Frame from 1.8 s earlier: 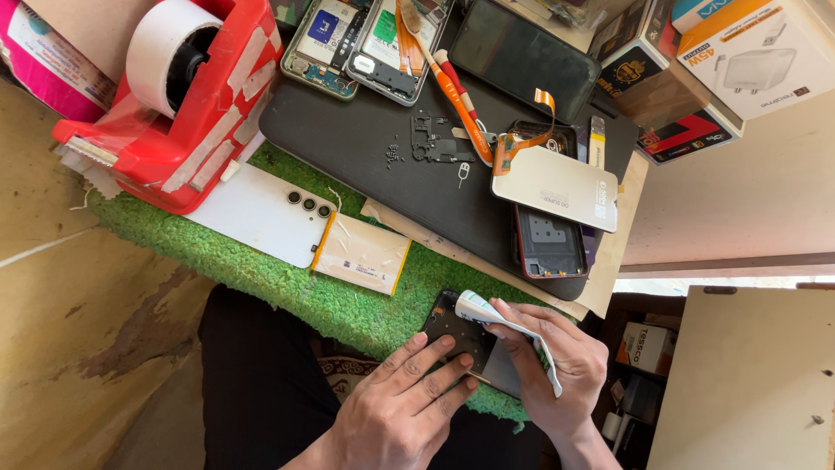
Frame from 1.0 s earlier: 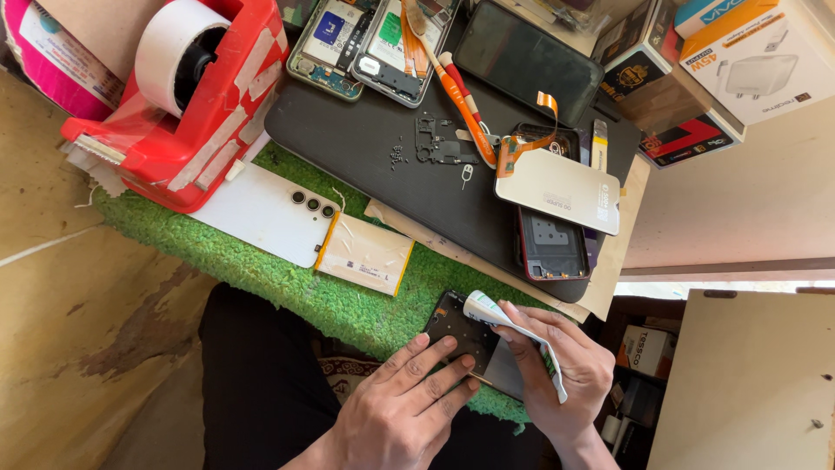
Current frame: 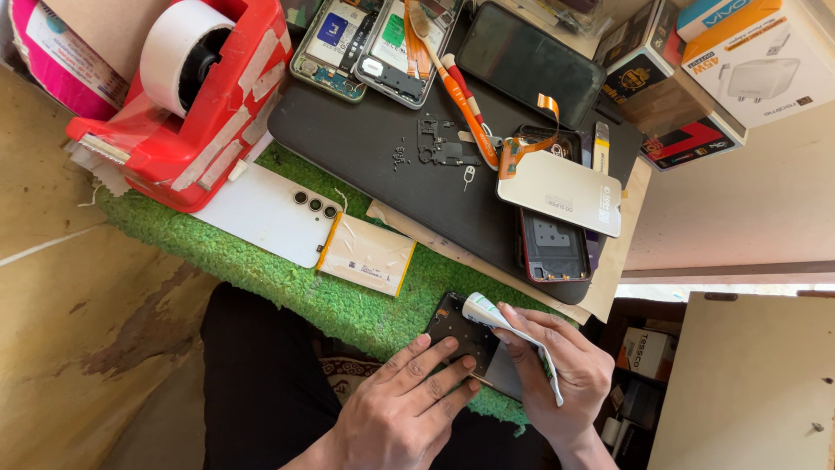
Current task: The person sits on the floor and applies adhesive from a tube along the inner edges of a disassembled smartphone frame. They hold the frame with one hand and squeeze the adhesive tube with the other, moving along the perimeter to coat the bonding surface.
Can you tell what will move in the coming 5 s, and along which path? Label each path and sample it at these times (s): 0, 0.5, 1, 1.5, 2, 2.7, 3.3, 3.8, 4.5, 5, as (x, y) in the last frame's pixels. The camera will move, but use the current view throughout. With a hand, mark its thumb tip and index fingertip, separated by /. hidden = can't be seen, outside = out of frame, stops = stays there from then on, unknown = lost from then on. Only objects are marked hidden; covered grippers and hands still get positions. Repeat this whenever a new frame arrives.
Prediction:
white adhesive tube: (515, 334) (514, 336) (512, 340) (555, 346) (638, 379) (522, 391) (478, 402) stops
right hand: (504, 330)/(509, 304) (501, 330)/(505, 302) (499, 337)/(499, 310) (529, 340)/(536, 313) (622, 371)/(619, 345) (498, 382)/(508, 355) (461, 392)/(480, 366) (459, 395)/(478, 368) (461, 396)/(479, 373) (467, 395)/(483, 370)

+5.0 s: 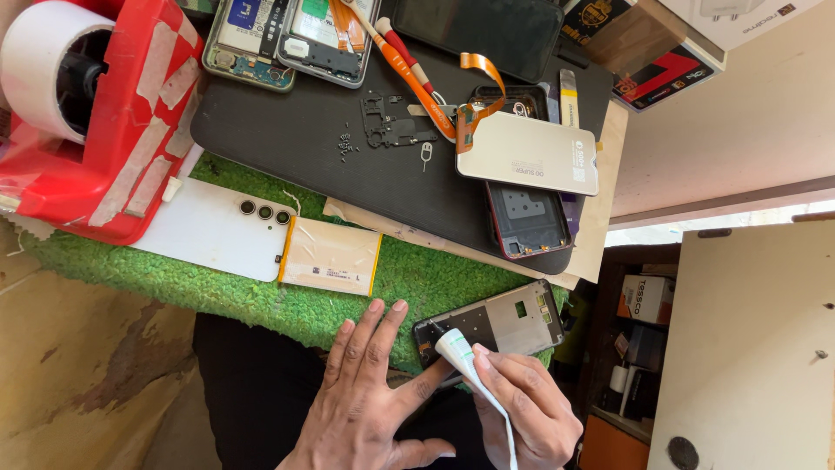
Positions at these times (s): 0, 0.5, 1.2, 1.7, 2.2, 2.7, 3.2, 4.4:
white adhesive tube: (478, 383) (469, 386) (474, 383) (473, 384) (478, 381) (513, 377) (477, 377) (477, 377)
left hand: (450, 450)/(446, 363) (449, 449)/(445, 364) (449, 448)/(447, 363) (449, 443)/(445, 362) (448, 441)/(449, 363) (444, 438)/(455, 360) (440, 427)/(449, 362) (441, 429)/(448, 362)
right hand: (466, 376)/(478, 349) (460, 383)/(472, 354) (469, 380)/(479, 352) (468, 379)/(476, 353) (472, 375)/(480, 352) (505, 368)/(505, 336) (475, 373)/(483, 345) (472, 374)/(481, 347)

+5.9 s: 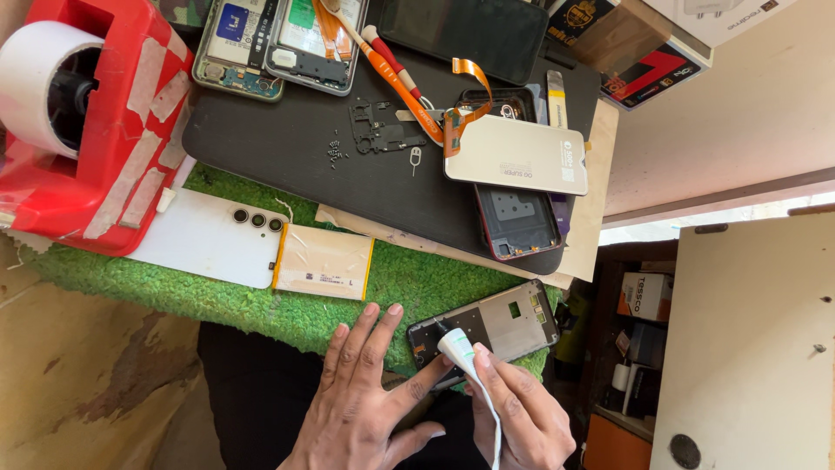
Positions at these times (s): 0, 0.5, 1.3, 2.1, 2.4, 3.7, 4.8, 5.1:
white adhesive tube: (475, 377) (478, 375) (495, 372) (486, 376) (480, 376) (505, 366) stops
right hand: (471, 374)/(478, 348) (475, 373)/(485, 346) (490, 369)/(499, 343) (481, 372)/(490, 345) (477, 374)/(485, 348) (503, 363)/(511, 337) stops

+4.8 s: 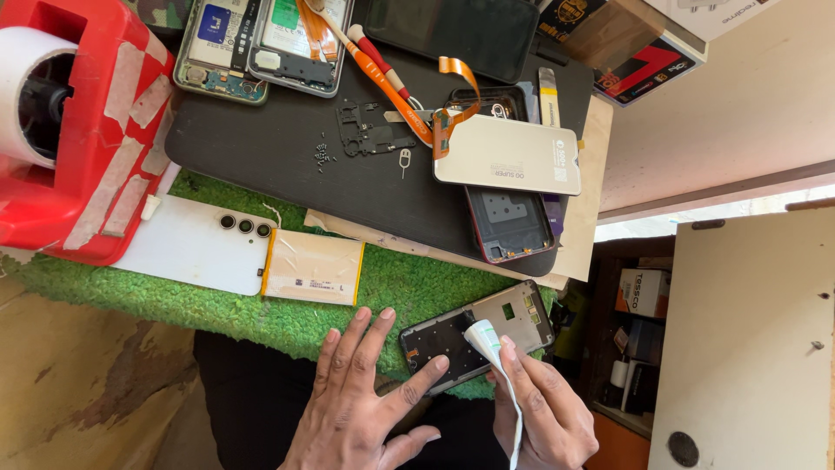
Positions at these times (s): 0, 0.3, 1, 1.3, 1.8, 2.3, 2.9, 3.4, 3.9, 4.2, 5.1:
white adhesive tube: (501, 369) (496, 371) (487, 375) (484, 378) (488, 376) (484, 377) (489, 374) (497, 372) (508, 366) stops
right hand: (498, 363)/(507, 339) (494, 365)/(503, 341) (486, 371)/(494, 346) (483, 372)/(488, 347) (485, 371)/(491, 344) (483, 370)/(488, 348) (488, 370)/(494, 344) (496, 363)/(505, 341) (504, 362)/(514, 336) stops

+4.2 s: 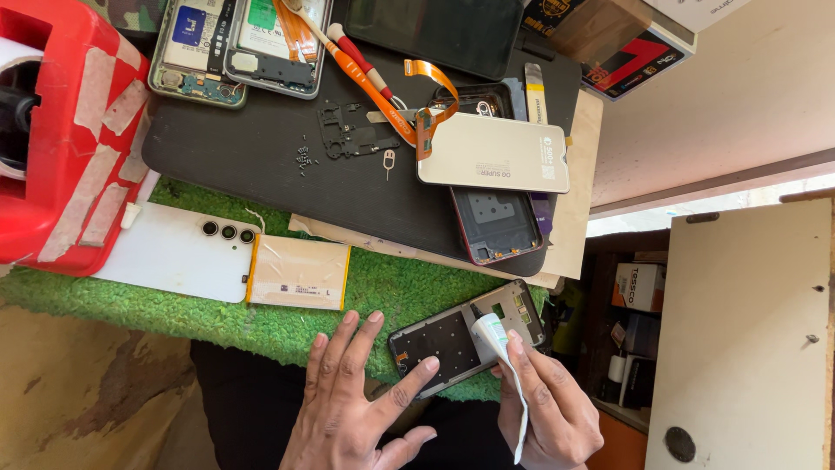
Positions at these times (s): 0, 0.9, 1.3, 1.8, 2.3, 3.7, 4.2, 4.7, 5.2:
white adhesive tube: (506, 363) (506, 364) (500, 366) (497, 369) (531, 371) (458, 393) (483, 352) (477, 360) (472, 378)
right hand: (502, 360)/(511, 333) (503, 360)/(511, 337) (499, 360)/(506, 337) (493, 363)/(502, 339) (518, 357)/(524, 333) (479, 383)/(461, 361) (482, 376)/(478, 358) (487, 388)/(476, 359) (497, 379)/(492, 352)

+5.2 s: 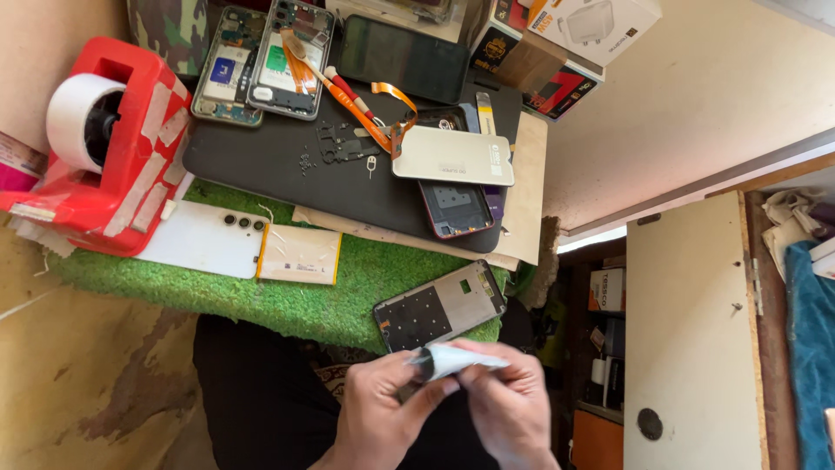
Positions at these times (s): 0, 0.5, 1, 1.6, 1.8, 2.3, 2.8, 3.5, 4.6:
white adhesive tube: (453, 360) (517, 308) (477, 358) (466, 368) (465, 368) (463, 367) (467, 365) (470, 362) (469, 323)
black and silver smartphone frame: (440, 307) (437, 319) (419, 373) (422, 375) (422, 376) (422, 376) (422, 379) (420, 383) (420, 346)
left hand: (447, 381)/(445, 361) (420, 386)/(378, 308) (421, 443)/(358, 399) (423, 445)/(364, 402) (422, 447)/(364, 403) (396, 428)/(364, 409) (377, 429)/(360, 416) (388, 434)/(364, 417) (415, 416)/(411, 340)
right hand: (476, 362)/(470, 338) (524, 319)/(519, 296) (491, 360)/(488, 336) (478, 367)/(473, 347) (480, 367)/(473, 348) (481, 366)/(472, 348) (483, 365)/(474, 345) (490, 361)/(479, 344) (494, 332)/(478, 312)

